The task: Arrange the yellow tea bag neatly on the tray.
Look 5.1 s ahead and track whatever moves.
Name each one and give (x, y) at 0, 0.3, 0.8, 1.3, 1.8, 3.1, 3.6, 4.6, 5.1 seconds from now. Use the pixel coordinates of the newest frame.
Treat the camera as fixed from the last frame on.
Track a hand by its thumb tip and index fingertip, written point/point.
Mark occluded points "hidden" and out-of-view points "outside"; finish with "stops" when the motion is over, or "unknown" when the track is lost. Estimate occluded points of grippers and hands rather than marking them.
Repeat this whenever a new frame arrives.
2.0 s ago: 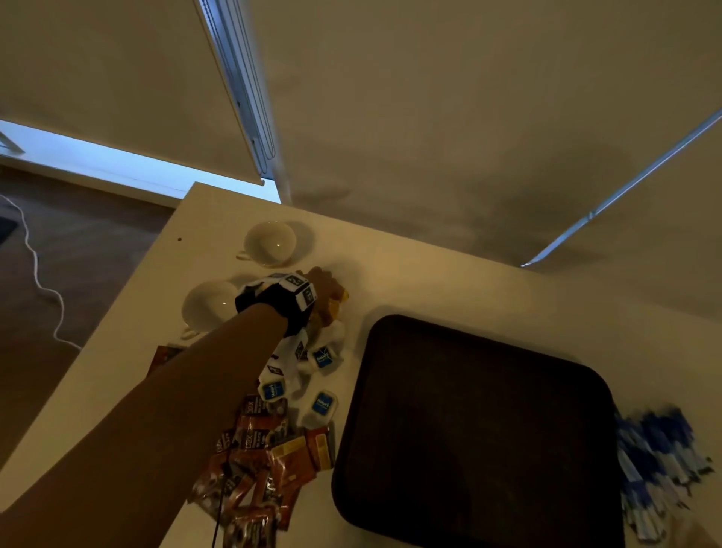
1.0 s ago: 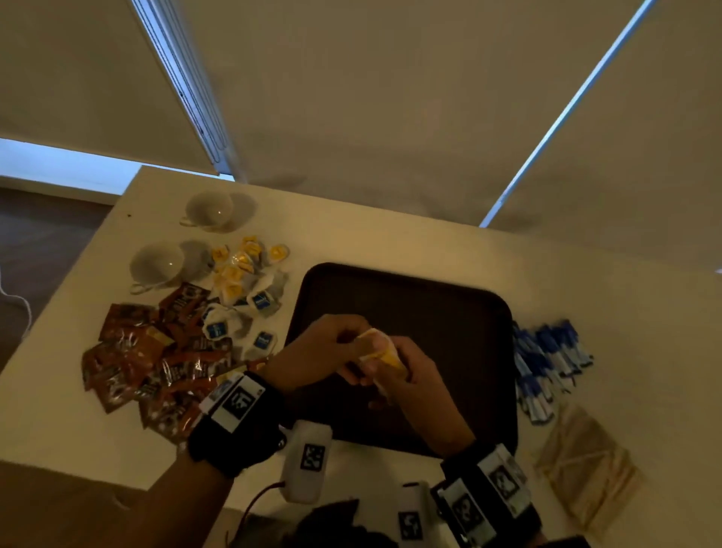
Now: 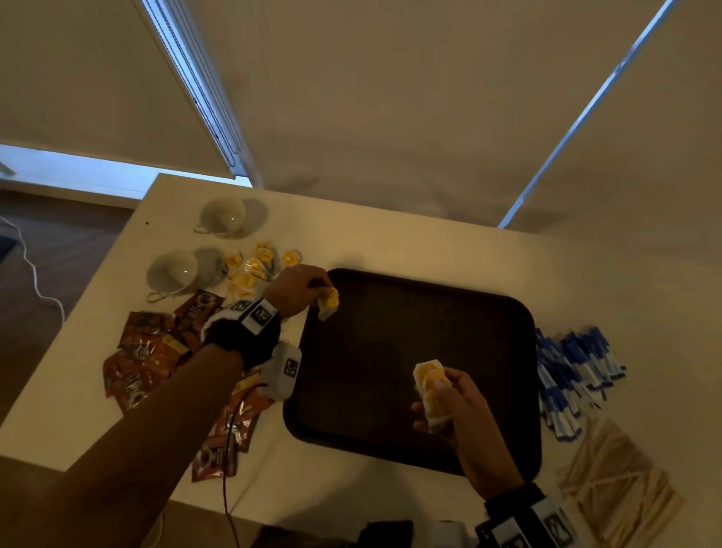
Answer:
yellow tea bag: (328, 303) (336, 296) (337, 284) (339, 275) stops
yellow tea bag: hidden hidden hidden hidden (374, 356) (335, 289) stops
yellow tea bag: hidden hidden hidden hidden hidden (384, 365) (378, 352) (326, 305) (329, 302)
yellow tea bag: (432, 393) (407, 373) (383, 360) (374, 356) (376, 380) (387, 379) (376, 370) stops
left hand: (327, 289)/(329, 290) (335, 282)/(336, 284) (338, 268)/(338, 268) (361, 300)/(364, 300) (360, 353)/(364, 353) (333, 280)/(333, 276) (373, 342)/(373, 339) (329, 297)/(328, 289) (339, 288)/(333, 276)
right hand: (434, 376)/(426, 368) (407, 358)/(401, 353) (385, 349)/(381, 342) (376, 340)/(371, 336) (376, 357)/(381, 351) (389, 358)/(384, 354) (382, 346)/(379, 342) (382, 365)/(378, 357) (377, 364)/(376, 357)

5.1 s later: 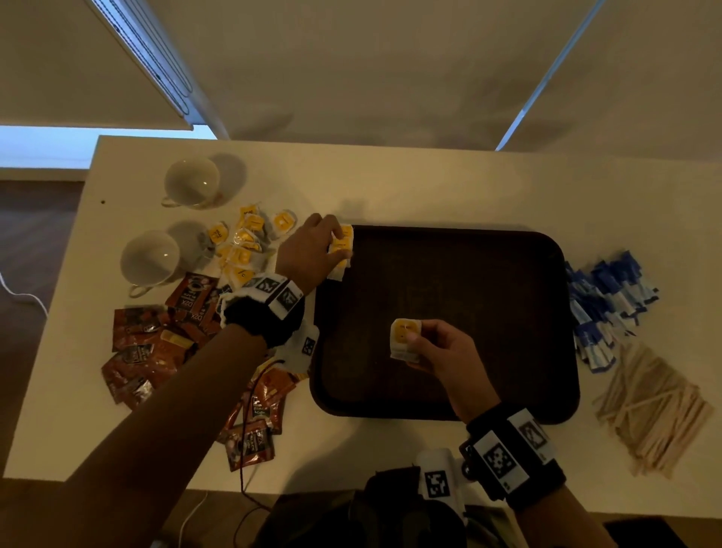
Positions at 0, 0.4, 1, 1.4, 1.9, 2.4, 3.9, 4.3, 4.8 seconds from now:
yellow tea bag: (405, 339) (392, 338) (333, 276) stops
bunch of yellow tea bags: hidden hidden hidden hidden hidden hidden (367, 298) (413, 325) (438, 351)
left hand: (349, 251)/(339, 237) (390, 326)/(390, 323) (333, 268)/(330, 263) (330, 267)/(321, 258) (320, 270)/(321, 268) (286, 253)/(283, 251) (374, 307)/(367, 293) (424, 333)/(409, 317) (432, 313)/(421, 296)
right hand: (410, 332)/(406, 324) (397, 331)/(396, 320) (413, 343)/(412, 327) (378, 284)/(374, 281) (351, 232)/(339, 237) (355, 245)/(356, 247) (383, 251)/(336, 263) (432, 290)/(386, 294) (457, 318)/(414, 309)

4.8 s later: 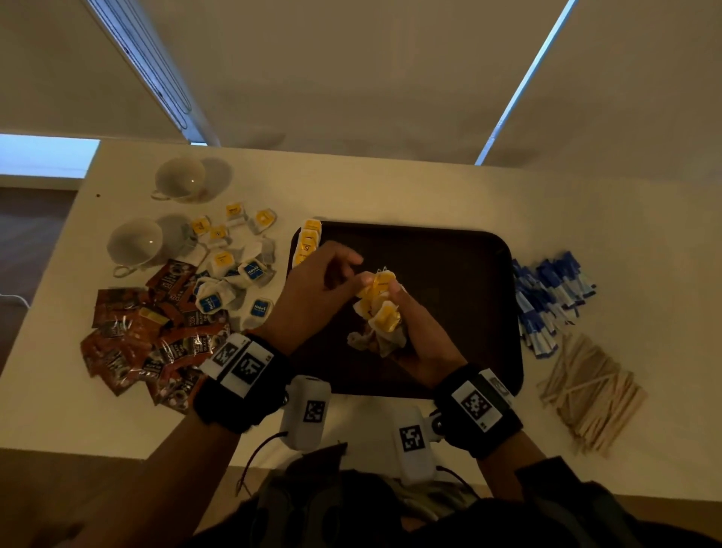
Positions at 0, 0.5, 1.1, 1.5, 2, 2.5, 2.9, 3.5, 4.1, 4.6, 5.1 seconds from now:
bunch of yellow tea bags: (379, 313) (386, 333) (390, 325) (367, 324) (367, 318) (387, 323) (382, 328) (364, 322) (353, 320) (363, 330) (365, 333)
yellow tea bag: hidden (386, 295) (323, 284) (331, 295) (336, 291) (291, 291) (299, 281) (296, 268) (295, 262) stops
yellow tea bag: hidden hidden hidden hidden hidden hidden hidden hidden (343, 285) (283, 300) (296, 285)
left hand: (370, 275)/(363, 262) (379, 289)/(382, 283) (312, 268)/(312, 268) (332, 282)/(334, 278) (330, 287)/(333, 283) (288, 287)/(286, 286) (300, 274)/(297, 268) (309, 256)/(304, 252) (336, 292)/(333, 289) (287, 295)/(287, 291) (299, 280)/(298, 275)
right hand: (393, 282)/(362, 279) (382, 301)/(362, 299) (396, 296)/(375, 297) (367, 302)/(348, 297) (365, 290)/(344, 291) (391, 297)/(373, 298) (386, 303)/(371, 302) (367, 295)/(353, 295) (353, 289)/(341, 288) (367, 294)/(353, 300) (369, 299)/(356, 305)

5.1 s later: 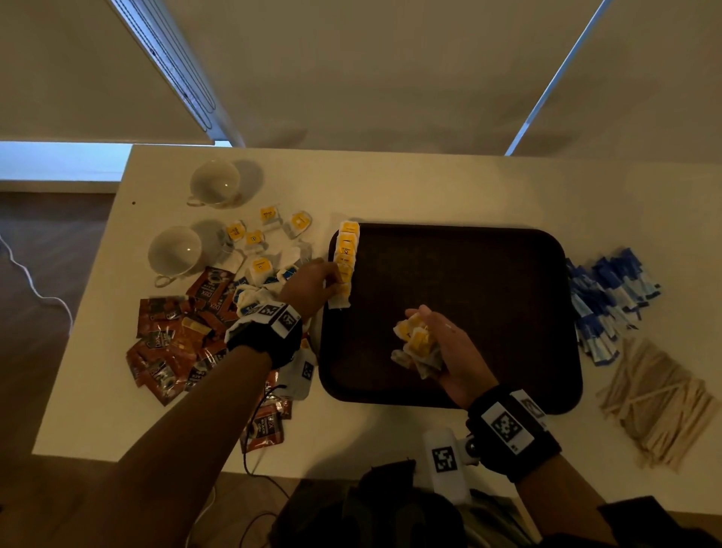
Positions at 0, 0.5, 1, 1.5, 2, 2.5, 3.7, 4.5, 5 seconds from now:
bunch of yellow tea bags: (417, 345) (411, 341) (409, 341) (406, 349) (412, 356) (417, 358) (406, 355) (414, 363) (411, 361)
yellow tea bag: hidden hidden hidden (394, 319) (340, 325) (340, 300) stops
yellow tea bag: hidden hidden hidden hidden hidden hidden (392, 331) (340, 324) (341, 314)
left hand: (340, 286)/(338, 281) (342, 277)/(337, 270) (396, 313)/(400, 309) (388, 313)/(380, 312) (338, 311)/(341, 306) (340, 287)/(339, 281) (392, 330)/(390, 327) (345, 313)/(344, 308) (341, 302)/(339, 289)
right hand: (421, 309)/(405, 314) (414, 305)/(398, 310) (412, 302)/(392, 310) (405, 317)/(391, 318) (409, 322)/(397, 323) (415, 324)/(402, 324) (405, 322)/(388, 323) (411, 328)/(398, 327) (409, 325)/(395, 324)

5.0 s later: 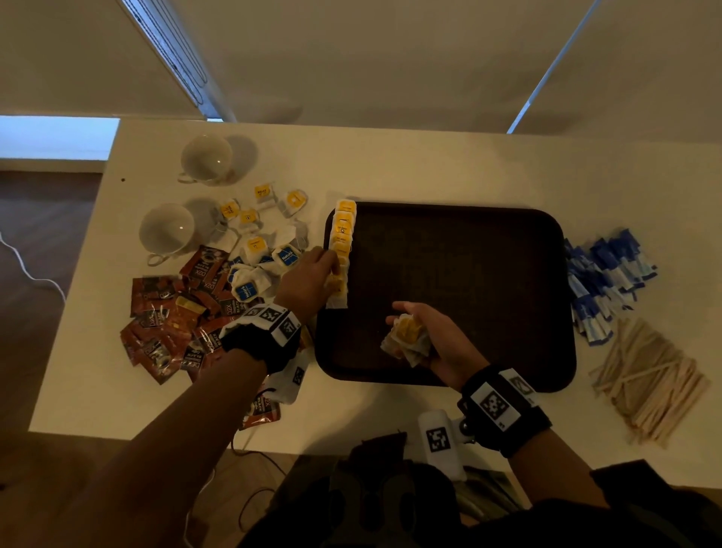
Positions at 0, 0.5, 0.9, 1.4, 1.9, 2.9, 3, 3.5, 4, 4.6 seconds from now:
yellow tea bag: hidden hidden hidden (398, 319) (335, 326) (343, 303) stops
yellow tea bag: hidden hidden hidden hidden hidden hidden hidden (400, 338) (346, 339) (335, 319)
left hand: (337, 282)/(336, 268) (354, 298)/(352, 290) (396, 296)/(395, 299) (387, 319)/(388, 313) (332, 319)/(334, 314) (358, 301)/(354, 293) (381, 307)/(376, 303) (398, 336)/(392, 329) (345, 330)/(341, 324) (333, 305)/(327, 295)
right hand: (406, 304)/(391, 302) (413, 294)/(394, 302) (417, 294)/(391, 307) (417, 295)/(393, 305) (418, 298)/(395, 308) (412, 294)/(391, 304) (414, 293)/(392, 303) (417, 297)/(392, 308) (417, 301)/(395, 315) (422, 305)/(399, 315)

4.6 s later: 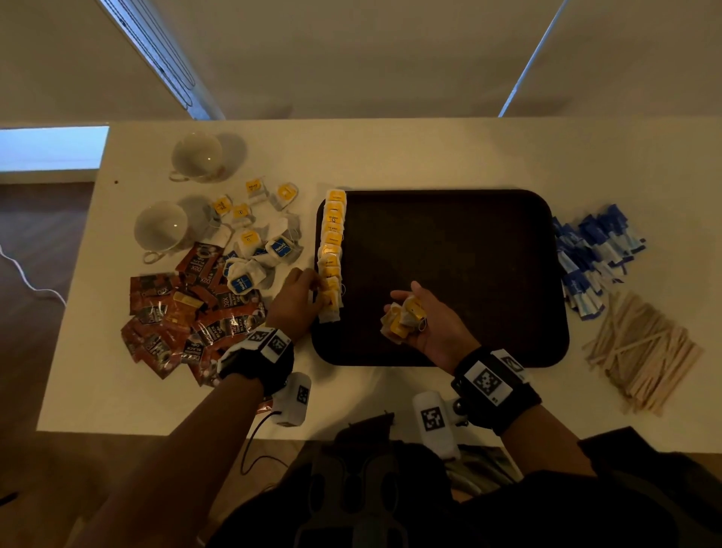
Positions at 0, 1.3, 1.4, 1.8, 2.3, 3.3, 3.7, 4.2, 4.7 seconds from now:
yellow tea bag: hidden hidden hidden (395, 301) (364, 304) (328, 312) stops
left hand: (327, 292)/(321, 284) (383, 303)/(379, 295) (386, 300)/(384, 290) (393, 293)/(393, 296) (358, 296)/(357, 296) (325, 313)/(320, 296) (333, 319)/(328, 307) (402, 331)/(399, 311) (397, 351)/(394, 345)
right hand: (412, 286)/(391, 297) (406, 280)/(384, 293) (407, 280)/(383, 294) (410, 276)/(381, 294) (397, 310)/(390, 307) (408, 313)/(394, 303) (405, 316)/(392, 304) (404, 310)/(385, 304) (406, 320)/(395, 306)

